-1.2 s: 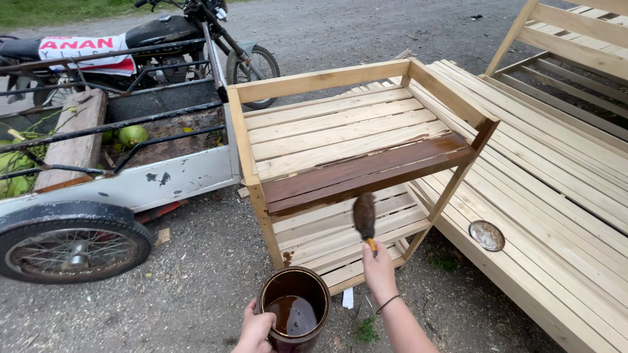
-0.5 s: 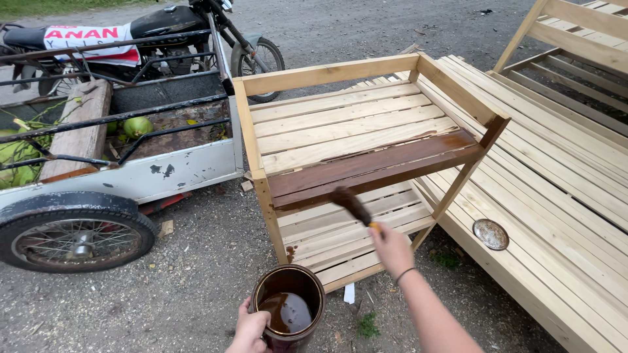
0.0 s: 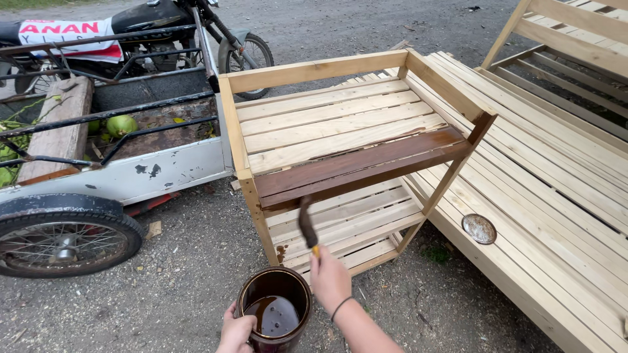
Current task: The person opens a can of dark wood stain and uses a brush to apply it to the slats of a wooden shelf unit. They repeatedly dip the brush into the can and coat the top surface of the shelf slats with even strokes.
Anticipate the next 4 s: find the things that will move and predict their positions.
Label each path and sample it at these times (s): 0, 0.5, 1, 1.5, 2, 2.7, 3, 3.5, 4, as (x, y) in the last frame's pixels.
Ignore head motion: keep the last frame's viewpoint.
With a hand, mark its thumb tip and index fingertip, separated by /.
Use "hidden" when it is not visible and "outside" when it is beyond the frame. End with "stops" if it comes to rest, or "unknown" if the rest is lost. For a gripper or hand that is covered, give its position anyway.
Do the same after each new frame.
can of dark wood stain: (274, 310) (271, 316) (266, 316) (256, 326) (268, 320) (262, 320) (267, 316) (274, 315) (268, 307)
paintbrush with yellow handle: (309, 231) (387, 207) (300, 225) (321, 223) (294, 227) (299, 232) (291, 226) (288, 222) (283, 213)
left hand: (257, 318)/(237, 297) (253, 325)/(232, 305) (247, 326)/(227, 307) (238, 336)/(216, 321) (250, 331)/(229, 312) (243, 333)/(219, 316) (247, 328)/(223, 311) (256, 324)/(231, 306) (250, 318)/(224, 302)
right hand: (314, 254)/(319, 252) (385, 224)/(386, 226) (314, 244)/(316, 241) (321, 248)/(321, 248) (306, 252)/(304, 249) (308, 245)/(300, 253) (300, 240)/(292, 246) (298, 248)/(291, 254) (293, 231)/(285, 241)

